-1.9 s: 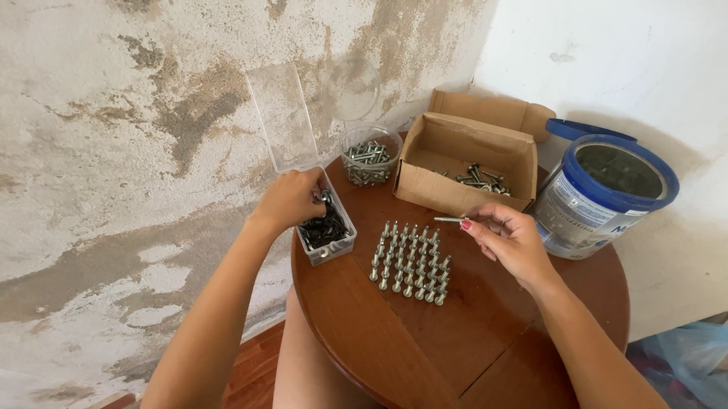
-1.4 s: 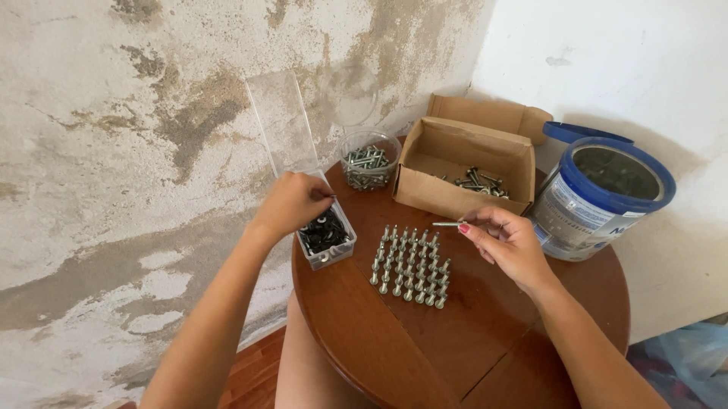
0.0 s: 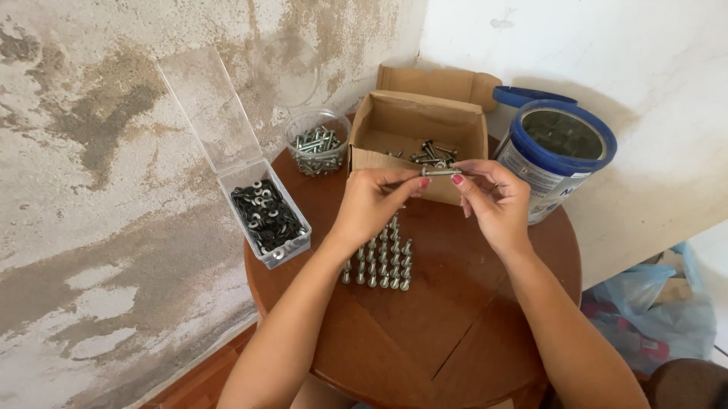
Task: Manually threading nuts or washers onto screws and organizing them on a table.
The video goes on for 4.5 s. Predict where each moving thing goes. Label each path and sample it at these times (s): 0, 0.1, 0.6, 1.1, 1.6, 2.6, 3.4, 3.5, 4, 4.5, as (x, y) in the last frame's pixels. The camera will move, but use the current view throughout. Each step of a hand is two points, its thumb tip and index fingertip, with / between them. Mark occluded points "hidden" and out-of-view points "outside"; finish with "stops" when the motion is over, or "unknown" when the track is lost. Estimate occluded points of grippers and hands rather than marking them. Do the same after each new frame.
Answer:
silver hex-head screw: (442, 172) (441, 172) (434, 176) (436, 174) (434, 178) stops
left hand: (428, 180)/(424, 174) (430, 185)/(426, 180) (421, 185)/(410, 160) (422, 183)/(415, 155) (425, 189)/(426, 171) stops
right hand: (456, 176)/(458, 168) (456, 178)/(458, 168) (449, 183)/(452, 171) (450, 180)/(452, 168) (450, 178)/(448, 175) (445, 181)/(442, 175) (440, 187)/(443, 173) (444, 186)/(444, 175) (449, 177)/(442, 188) (439, 188)/(441, 174)

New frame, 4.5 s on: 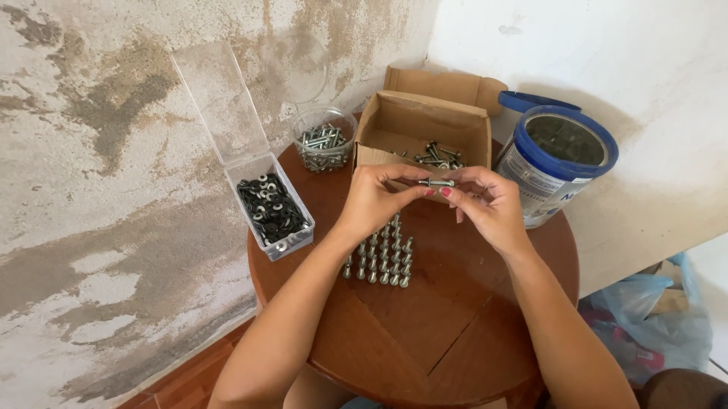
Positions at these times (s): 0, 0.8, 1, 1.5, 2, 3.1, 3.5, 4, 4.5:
silver hex-head screw: (438, 183) (441, 189) (436, 184) (438, 186) (334, 185) (375, 190) (410, 190) (420, 188) (423, 191)
black and silver washer: (430, 182) (435, 189) (431, 185) (433, 185) (334, 185) (372, 190) (404, 190) (414, 188) (418, 191)
left hand: (432, 192)/(433, 175) (435, 201)/(438, 183) (433, 195)/(435, 179) (434, 195)/(435, 178) (341, 192)/(329, 177) (380, 199)/(377, 182) (407, 199)/(406, 181) (417, 198)/(417, 180) (420, 202)/(421, 185)
right hand: (444, 190)/(446, 176) (456, 178)/(442, 186) (450, 185)/(447, 178) (453, 190)/(452, 183) (346, 181)/(343, 166) (388, 180)/(385, 197) (420, 195)/(422, 179) (434, 192)/(435, 182) (439, 181)/(430, 193)

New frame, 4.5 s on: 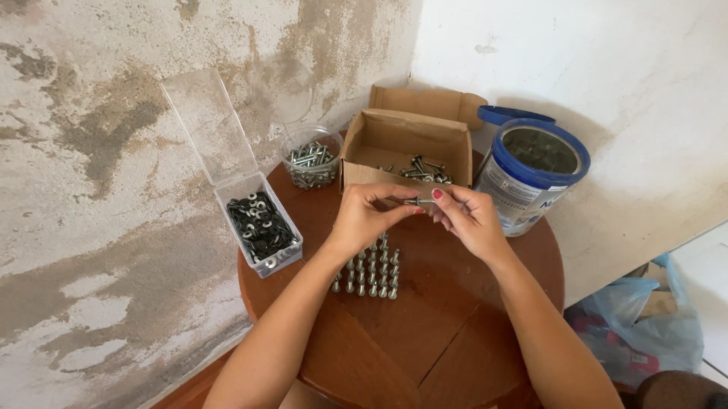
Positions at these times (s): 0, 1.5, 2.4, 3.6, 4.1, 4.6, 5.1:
right hand: (437, 191)/(428, 203) (430, 204)/(432, 190) (437, 191)/(427, 208) (434, 200)/(431, 195) (432, 202)/(431, 195) (434, 194)/(431, 213) (432, 202)/(428, 200)

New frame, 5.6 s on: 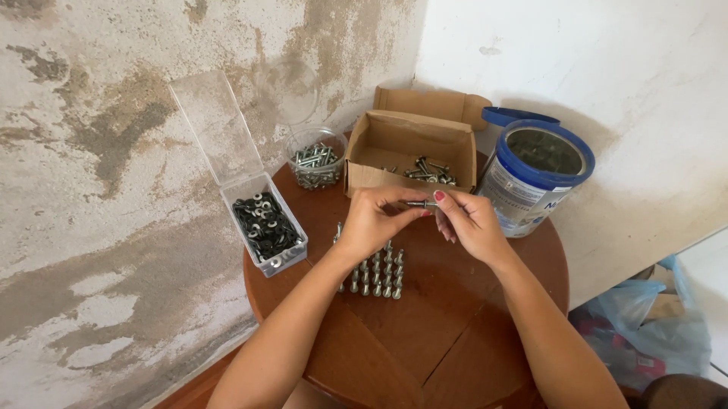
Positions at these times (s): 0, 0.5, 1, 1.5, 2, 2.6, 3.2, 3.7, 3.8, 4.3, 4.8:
right hand: (437, 192)/(433, 221) (433, 205)/(435, 195) (438, 195)/(436, 222) (432, 206)/(432, 197) (437, 198)/(431, 214) (431, 206)/(431, 197) (436, 197)/(431, 229) (434, 202)/(431, 198) (432, 205)/(432, 196) (435, 203)/(431, 209) (432, 203)/(429, 202)

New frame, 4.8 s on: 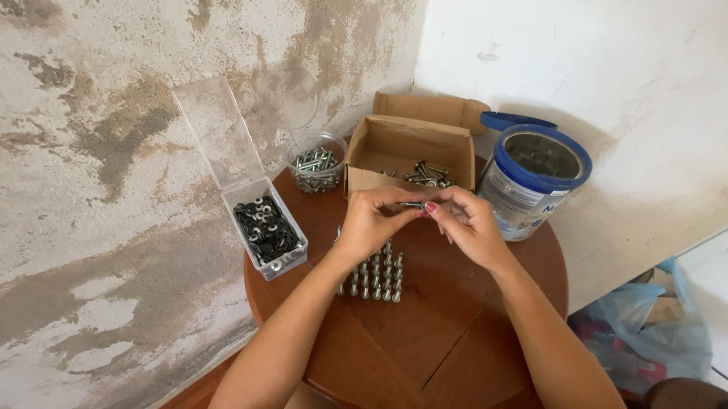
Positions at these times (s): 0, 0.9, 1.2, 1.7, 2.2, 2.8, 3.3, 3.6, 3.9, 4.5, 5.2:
right hand: (431, 205)/(428, 204) (432, 206)/(429, 213) (431, 206)/(431, 205) (434, 202)/(434, 227) (430, 210)/(432, 206) (434, 202)/(427, 222) (428, 213)/(428, 206) (433, 204)/(429, 225) (440, 197)/(431, 215) (434, 210)/(413, 205) (426, 215)/(419, 209)

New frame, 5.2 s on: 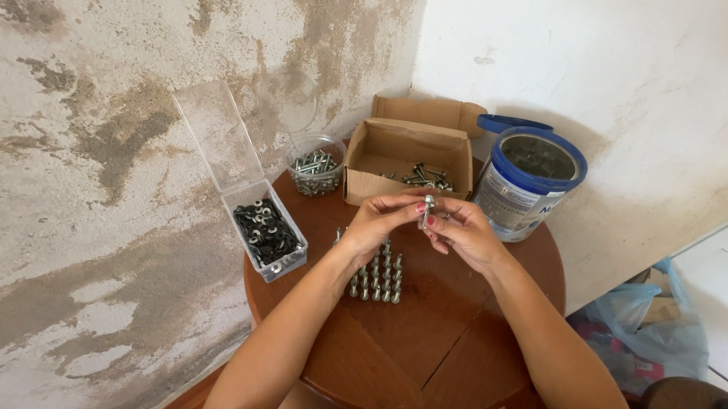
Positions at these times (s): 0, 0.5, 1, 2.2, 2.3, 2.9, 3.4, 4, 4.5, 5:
silver hex-head screw: (427, 211) (427, 208) (430, 210) (428, 209) (428, 210) (423, 207) (423, 207) (409, 192) (422, 202) (431, 187)
black and silver washer: (429, 202) (428, 202) (431, 205) (429, 203) (429, 203) (424, 200) (424, 199) (406, 187) (432, 201) (440, 185)
left hand: (427, 207)/(429, 196) (424, 207)/(427, 195) (429, 209)/(433, 197) (426, 206)/(428, 194) (424, 206)/(428, 193) (423, 201)/(424, 189) (419, 202)/(422, 191) (407, 194)/(401, 182) (406, 197)/(400, 192) (272, 224)/(270, 218)
right hand: (424, 216)/(417, 211) (428, 213)/(418, 207) (426, 222)/(420, 209) (428, 212)/(413, 213) (426, 217)/(418, 215) (427, 210)/(418, 211) (423, 217)/(416, 212) (421, 214)/(425, 199) (432, 206)/(433, 195) (440, 192)/(443, 183)

